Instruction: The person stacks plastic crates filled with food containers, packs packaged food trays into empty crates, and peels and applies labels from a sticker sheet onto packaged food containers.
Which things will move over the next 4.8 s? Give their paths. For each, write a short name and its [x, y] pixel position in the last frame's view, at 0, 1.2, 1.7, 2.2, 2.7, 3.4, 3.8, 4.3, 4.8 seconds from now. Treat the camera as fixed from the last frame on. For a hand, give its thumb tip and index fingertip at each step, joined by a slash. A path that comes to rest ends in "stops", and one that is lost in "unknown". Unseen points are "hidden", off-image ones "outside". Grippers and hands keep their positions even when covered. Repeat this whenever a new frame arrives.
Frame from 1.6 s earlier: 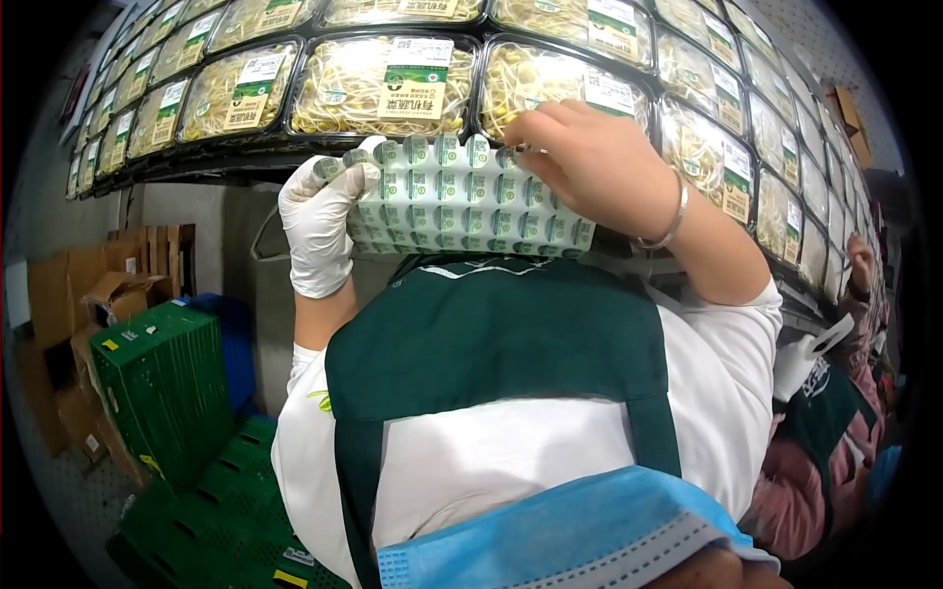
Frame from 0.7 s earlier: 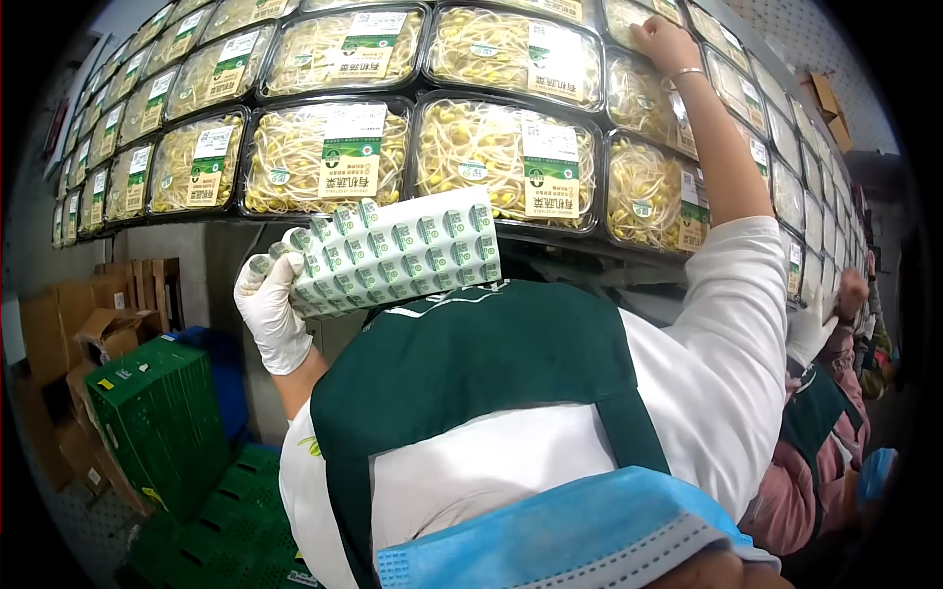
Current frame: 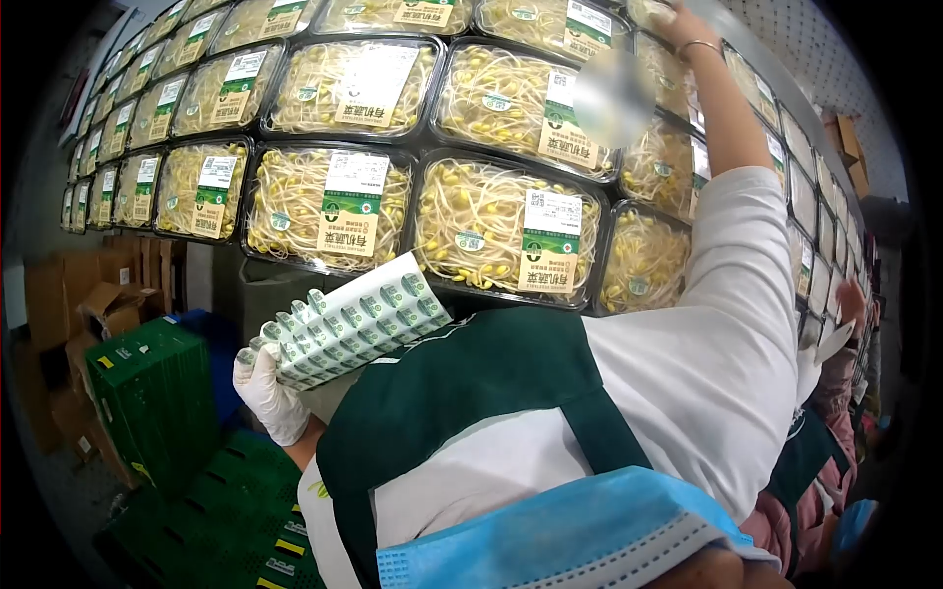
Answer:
sheet of green oval stickers: [351, 324] [344, 328] [347, 331] [354, 323] [365, 338] [429, 446] [462, 406] [586, 322] [556, 330]
left hand: [270, 350]/[265, 345] [263, 352]/[264, 343] [263, 359]/[263, 345] [259, 343]/[266, 331] [280, 356]/[279, 357] [397, 417]/[398, 411] [419, 363]/[426, 351] [526, 288]/[527, 274] [488, 299]/[492, 287]
right hand: [651, 19]/[677, 8] [767, 115]/[763, 96] [764, 121]/[755, 95] [755, 139]/[764, 116] [746, 138]/[767, 135] [444, 424]/[436, 402] [486, 365]/[472, 366] [722, 158]/[725, 163] [739, 253]/[744, 241]

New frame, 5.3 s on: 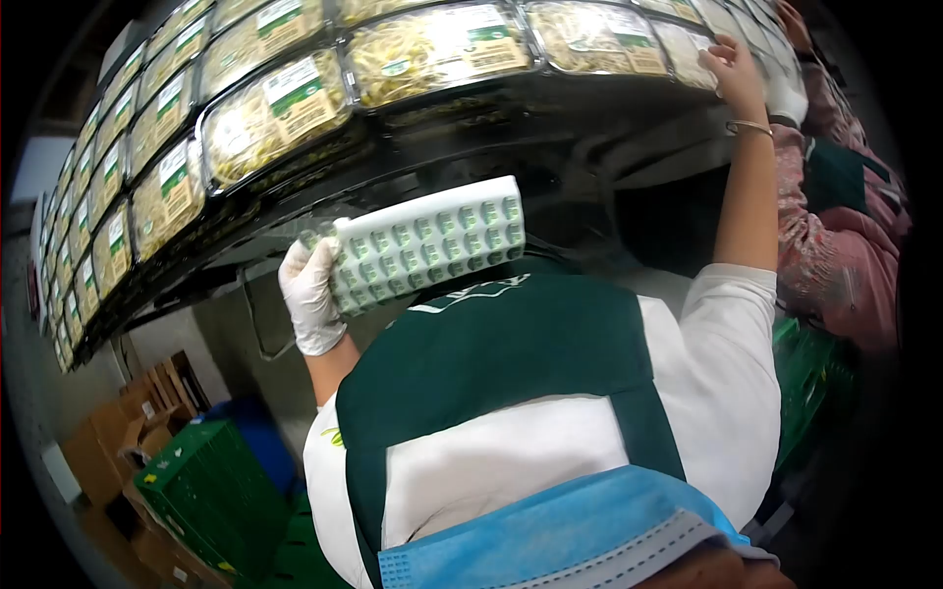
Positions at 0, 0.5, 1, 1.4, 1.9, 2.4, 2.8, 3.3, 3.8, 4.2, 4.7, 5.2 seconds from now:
sheet of green oval stickers: [424, 244] [467, 206] [520, 147] [548, 115] [549, 110] [502, 132] [491, 147] [497, 181] [505, 252] [544, 263] [602, 212] [597, 193]
left hand: [326, 241]/[329, 231] [352, 199]/[353, 184] [422, 132]/[419, 124] [509, 81]/[505, 70] [490, 115]/[498, 93] [427, 159]/[420, 137] [445, 177]/[436, 161] [391, 211]/[375, 196] [419, 278]/[384, 261] [444, 277]/[435, 276] [518, 190]/[511, 190] [519, 161]/[512, 148]
right hand: [699, 49]/[713, 36] [698, 71]/[715, 51] outside [560, 13]/outside outside outside outside [614, 99]/[600, 53] [579, 148]/[561, 128] [619, 153]/[622, 158] [644, 158]/[647, 150] [733, 92]/[734, 94]

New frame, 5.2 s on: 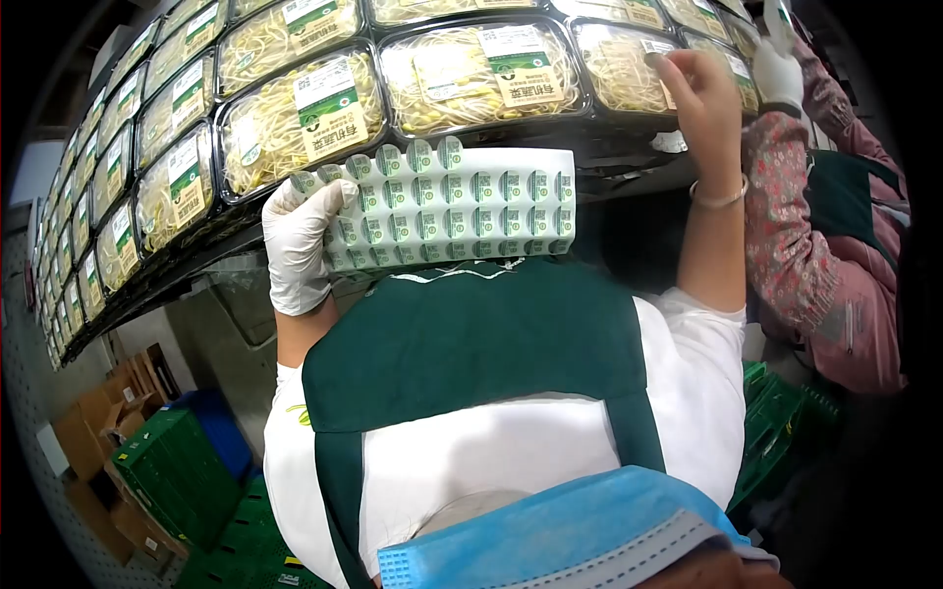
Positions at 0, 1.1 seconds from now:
left hand: [343, 184]/[340, 170] [338, 220]/[326, 225]
right hand: [656, 61]/[663, 65] outside

